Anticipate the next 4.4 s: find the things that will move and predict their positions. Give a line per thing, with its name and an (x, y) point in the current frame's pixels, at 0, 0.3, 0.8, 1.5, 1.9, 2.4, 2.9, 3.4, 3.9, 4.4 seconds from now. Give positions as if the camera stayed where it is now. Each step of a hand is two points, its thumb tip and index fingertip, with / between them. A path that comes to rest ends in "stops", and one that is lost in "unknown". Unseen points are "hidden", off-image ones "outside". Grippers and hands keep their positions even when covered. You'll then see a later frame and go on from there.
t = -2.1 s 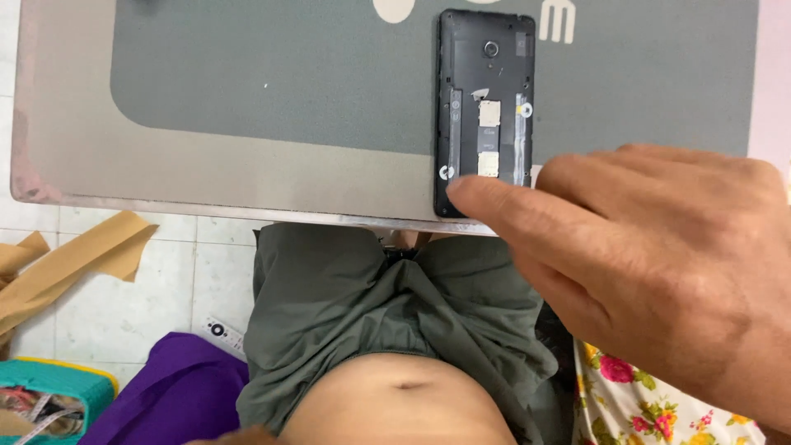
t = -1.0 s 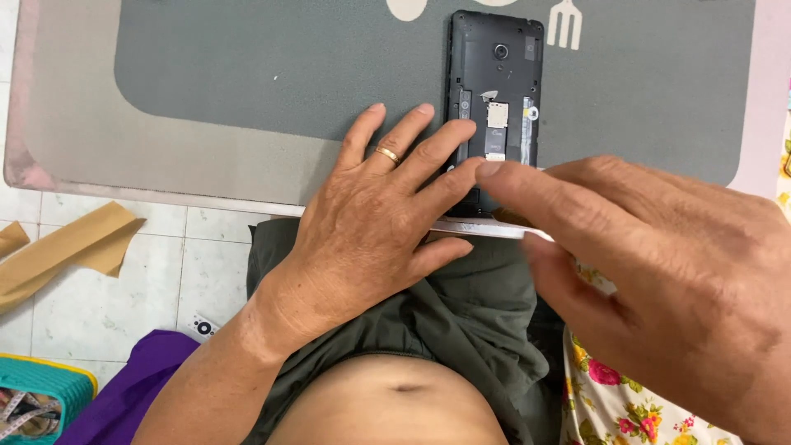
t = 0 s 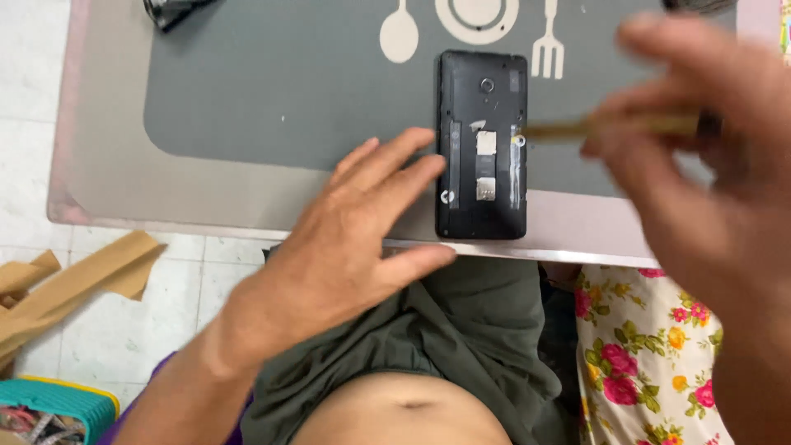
gold precision screwdriver: (612, 127) (568, 17) (544, 19) (638, 128) (550, 224) (522, 224) (499, 228) (484, 232) (468, 236) (450, 240)
left hand: (450, 254)/(441, 159) (416, 52)/(426, 29) (457, 30)/(464, 27) (380, 57)/(400, 51) (394, 164)/(442, 163) (391, 172)/(441, 169) (375, 197)/(447, 185) (395, 249)/(443, 189) (394, 254)/(445, 192) (404, 247)/(443, 194)
right hand: (597, 127)/(627, 34) (570, 6)/outside (548, 5)/outside (643, 98)/(678, 41) (534, 194)/(518, 167) (516, 189)/(491, 179) (524, 200)/(489, 189) (457, 220)/(401, 208) (457, 223)/(429, 218) (471, 243)/(410, 248)

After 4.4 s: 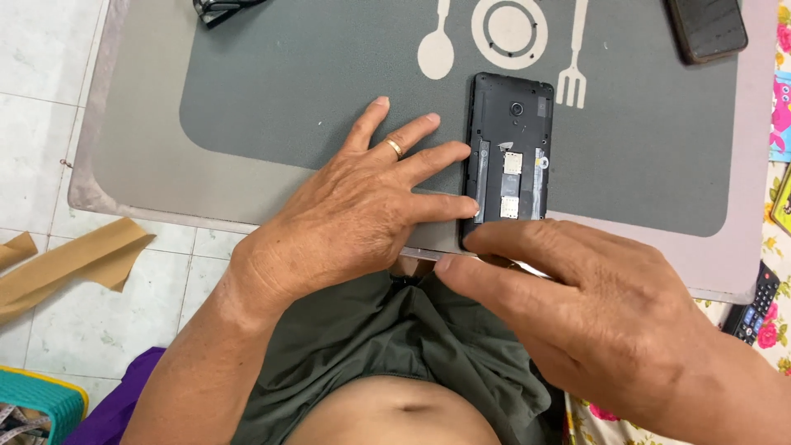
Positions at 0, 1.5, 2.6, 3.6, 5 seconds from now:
gold precision screwdriver: (494, 260) (486, 246) (501, 250) (491, 250) hidden
left hand: (427, 260)/(473, 211) (408, 235)/(472, 209) (408, 212)/(467, 209) (404, 192)/(469, 206) (408, 199)/(469, 203)
right hand: (512, 263)/(456, 264) (538, 227)/(471, 214) (524, 237)/(496, 187) (509, 258)/(487, 209) (506, 259)/(462, 240)

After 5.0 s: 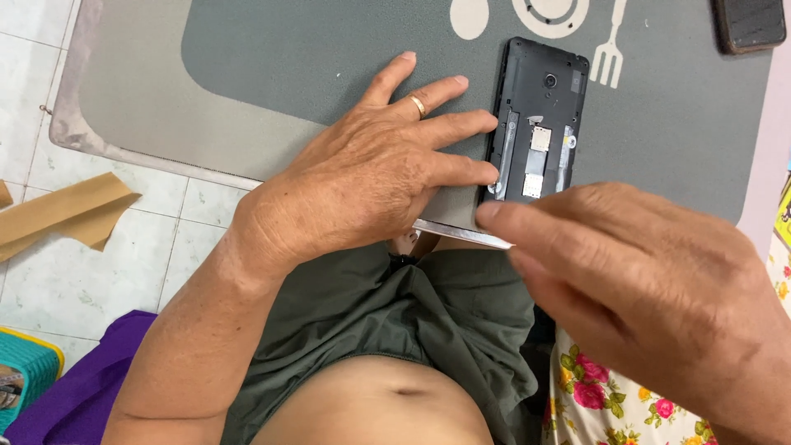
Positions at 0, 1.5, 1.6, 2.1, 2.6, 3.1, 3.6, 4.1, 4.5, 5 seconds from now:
gold precision screwdriver: hidden (529, 233) (546, 234) (534, 233) (574, 239) (648, 182) outside outside (604, 6) outside
left hand: (425, 172)/(490, 180) (450, 166)/(481, 167) (451, 167)/(482, 167) (449, 169)/(483, 166) (447, 170)/(485, 165) (442, 145)/(489, 122) (485, 10)/outside (506, 1)/(510, 14) outside/(495, 8) (517, 2)/(522, 4)
right hand: (535, 239)/(493, 215) (560, 225)/(512, 185) (548, 233)/(515, 182) (549, 238)/(521, 180) (554, 235)/(543, 175) (646, 181)/(693, 84) outside outside/(595, 5) (612, 7)/(620, 13) outside

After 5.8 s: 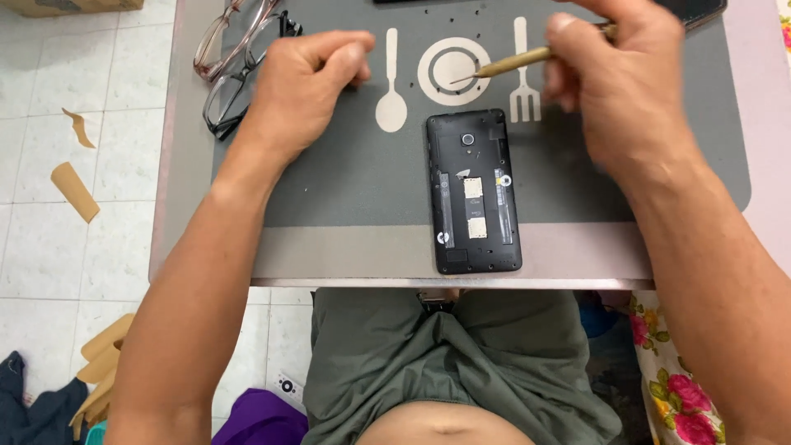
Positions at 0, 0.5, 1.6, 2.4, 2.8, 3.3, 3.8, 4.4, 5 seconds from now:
gold precision screwdriver: (541, 54) (563, 150) (476, 149) (462, 124) (460, 128) (447, 127) (443, 137) (438, 149) (438, 130)
left hand: (358, 57)/(380, 57) (410, 251)/(407, 201) (435, 298)/(432, 205) (430, 294)/(432, 206) (429, 297)/(431, 206) stops
right hand: (554, 29)/(545, 11) (573, 120)/(571, 76) (489, 120)/(445, 103) (457, 110)/(509, 112) (463, 107)/(498, 109) (458, 117)/(452, 121) unknown

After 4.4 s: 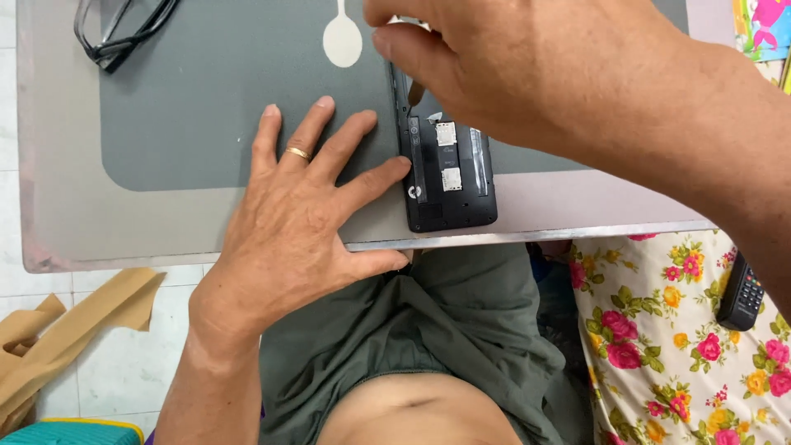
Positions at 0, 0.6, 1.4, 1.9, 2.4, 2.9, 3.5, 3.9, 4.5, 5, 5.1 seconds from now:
gold precision screwdriver: (418, 87) (423, 60) (425, 58) (430, 55) (432, 60) (431, 63) (438, 59) (441, 64) (433, 62) (487, 15) outside
tiny black screw: hidden hidden hidden hidden hidden hidden hidden hidden (399, 112) (412, 83) (402, 33)
left hand: (402, 259)/(403, 165) (402, 261)/(405, 165) (402, 258)/(404, 162) (403, 258)/(406, 162) (403, 258)/(406, 162) (403, 258)/(406, 160) (402, 258)/(406, 160) (402, 258)/(407, 160) (399, 261)/(401, 159) (310, 217)/(299, 96) (280, 125)/(268, 43)
right hand: (414, 13)/(437, 40) (408, 28)/(383, 30) (410, 44)/(361, 18) (410, 44)/outside (411, 38)/(374, 19) (436, 46)/(368, 23) (431, 46)/(375, 22) (443, 50)/(383, 18) (459, 60)/outside (468, 11)/(495, 25) outside

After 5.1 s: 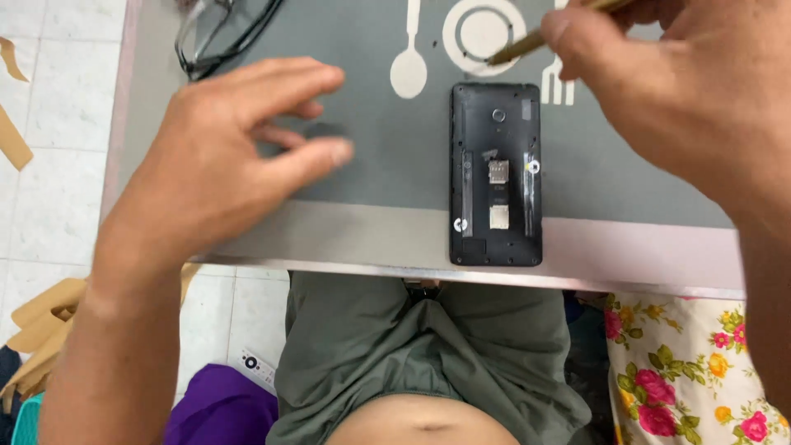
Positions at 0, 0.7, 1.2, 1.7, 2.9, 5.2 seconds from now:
gold precision screwdriver: (552, 31) outside outside (672, 89) (520, 146) (478, 125)
tiny black screw: (465, 74) outside hidden hidden hidden hidden
left hand: (341, 150)/(341, 75) (452, 2)/outside outside outside (446, 276)/(454, 210) (434, 288)/(462, 208)
right hand: (559, 12)/(570, 49) outside outside (687, 48)/(703, 12) (510, 124)/(483, 93) (482, 107)/(425, 71)

